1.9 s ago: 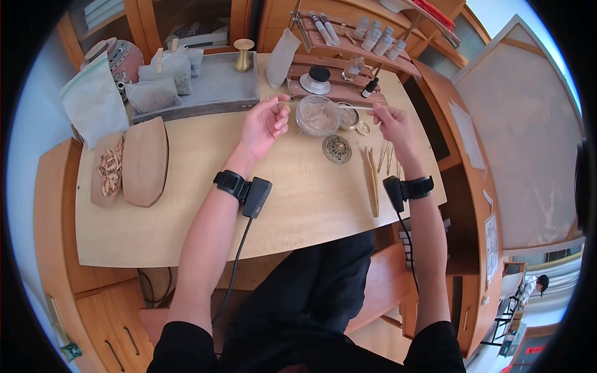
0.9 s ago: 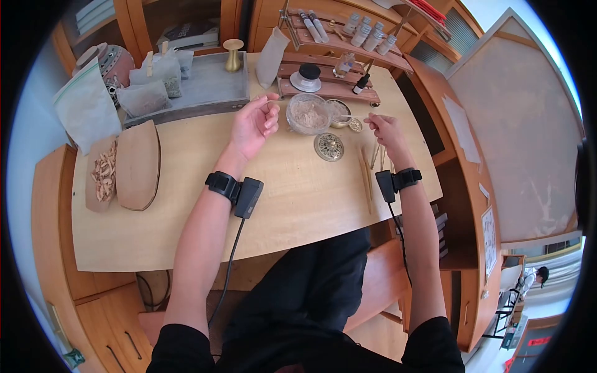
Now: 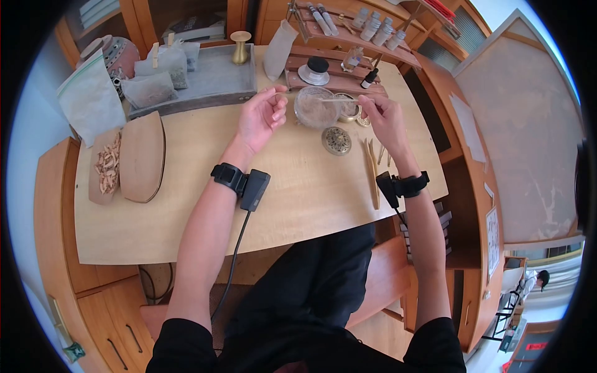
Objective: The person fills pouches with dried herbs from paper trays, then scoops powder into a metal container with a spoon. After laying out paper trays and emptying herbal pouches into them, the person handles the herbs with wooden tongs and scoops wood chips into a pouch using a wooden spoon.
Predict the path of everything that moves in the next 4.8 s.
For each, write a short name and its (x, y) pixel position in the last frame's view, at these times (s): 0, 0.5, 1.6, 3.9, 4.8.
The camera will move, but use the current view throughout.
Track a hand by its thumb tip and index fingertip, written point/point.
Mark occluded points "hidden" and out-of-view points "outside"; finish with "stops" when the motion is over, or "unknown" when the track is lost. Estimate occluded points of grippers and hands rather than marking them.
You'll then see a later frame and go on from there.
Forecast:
long-handled small metal spoon: (340, 100) (367, 107) (354, 91) (368, 105) (368, 103)
right hand: (363, 98)/(359, 104) (385, 101)/(381, 110) (377, 93)/(370, 101) (387, 102)/(382, 110) (388, 109)/(380, 114)

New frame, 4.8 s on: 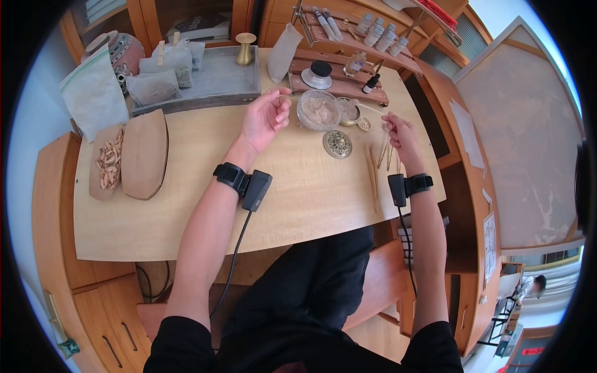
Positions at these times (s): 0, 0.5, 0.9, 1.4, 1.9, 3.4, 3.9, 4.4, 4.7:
long-handled small metal spoon: (369, 108) (342, 110) (340, 113) (334, 119) (371, 104) (368, 103) (361, 102) (366, 105) (358, 109)
right hand: (389, 114)/(381, 119) (368, 109)/(361, 118) (357, 112)/(354, 118) (356, 117)/(354, 122) (392, 104)/(388, 111) (387, 102)/(378, 107) (381, 98)/(372, 104) (383, 100)/(378, 107) (374, 103)/(368, 112)

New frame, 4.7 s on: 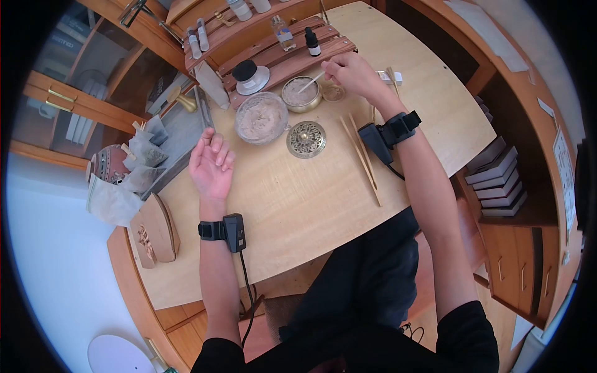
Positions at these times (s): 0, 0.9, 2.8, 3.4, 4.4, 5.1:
long-handled small metal spoon: (312, 82) (316, 69) (315, 77) (279, 102) (314, 85) (297, 71)
right hand: (324, 64)/(329, 77) (334, 53)/(334, 66) (331, 59)/(333, 72) (298, 77)/(303, 88) (327, 68)/(329, 79) (321, 57)/(321, 71)

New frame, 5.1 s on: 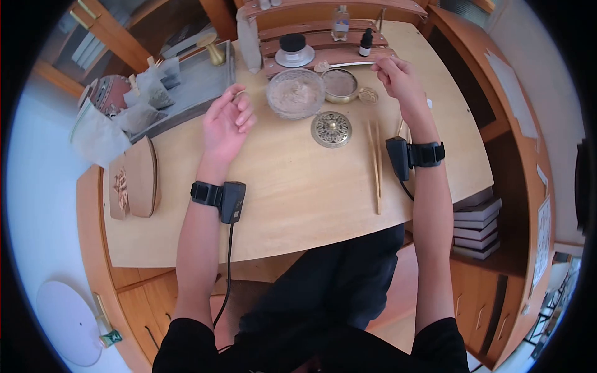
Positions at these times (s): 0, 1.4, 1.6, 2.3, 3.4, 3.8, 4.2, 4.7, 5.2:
long-handled small metal spoon: (350, 63) (354, 79) (358, 76) (335, 80) (355, 84) (355, 83) (358, 80) (328, 79) (360, 60)
thin short stick: (243, 91) (241, 93) (242, 93) (256, 93) (254, 90) hidden hidden hidden hidden
left hand: (225, 94)/(241, 87) (229, 93)/(246, 88) (230, 93)/(246, 88) (245, 96)/(261, 95) (237, 93)/(248, 86) (242, 92)/(261, 82) (233, 87)/(263, 82) stops
right hand: (378, 59)/(371, 72) (374, 67)/(375, 82) (381, 65)/(382, 78) (360, 63)/(360, 81) (373, 70)/(377, 86) (375, 69)/(376, 85) (379, 69)/(379, 82) (355, 65)/(352, 79) (389, 54)/(383, 67)

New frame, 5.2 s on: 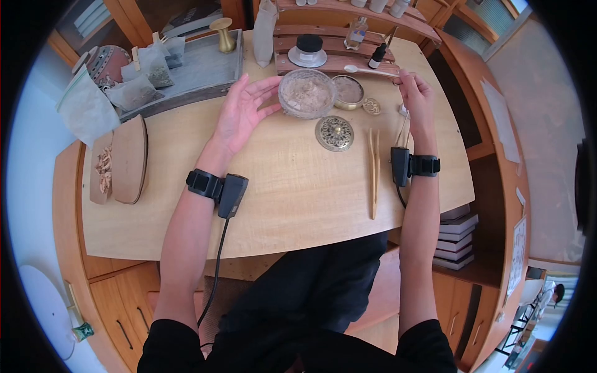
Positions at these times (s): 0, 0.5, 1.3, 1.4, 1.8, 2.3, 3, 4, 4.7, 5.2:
long-handled small metal spoon: (373, 72) (360, 92) (332, 78) (336, 75) (371, 79) (360, 85) (365, 73) (370, 86) (370, 82) (330, 84)
right hand: (402, 71)/(393, 82) (382, 83)/(381, 98) (366, 75)/(360, 81) (366, 76)/(361, 82) (395, 75)/(391, 83) (381, 81)/(378, 92) (393, 76)/(385, 85) (394, 76)/(392, 90) (393, 82)/(389, 93) (367, 77)/(360, 89)

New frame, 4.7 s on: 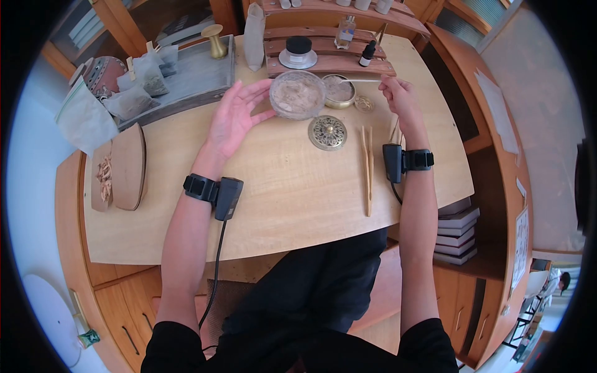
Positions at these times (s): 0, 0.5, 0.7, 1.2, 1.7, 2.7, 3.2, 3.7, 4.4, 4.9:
long-handled small metal spoon: (360, 80) (320, 84) (330, 73) (362, 80) (349, 90) (359, 79) (316, 83) (353, 89) (357, 84) (356, 81)
right hand: (383, 78)/(380, 90) (356, 75)/(350, 87) (359, 75)/(352, 84) (380, 76)/(382, 85) (369, 83)/(368, 97) (385, 77)/(379, 88) (346, 80)/(343, 89) (376, 79)/(373, 87) (376, 80)/(374, 87) (372, 79)/(368, 76)

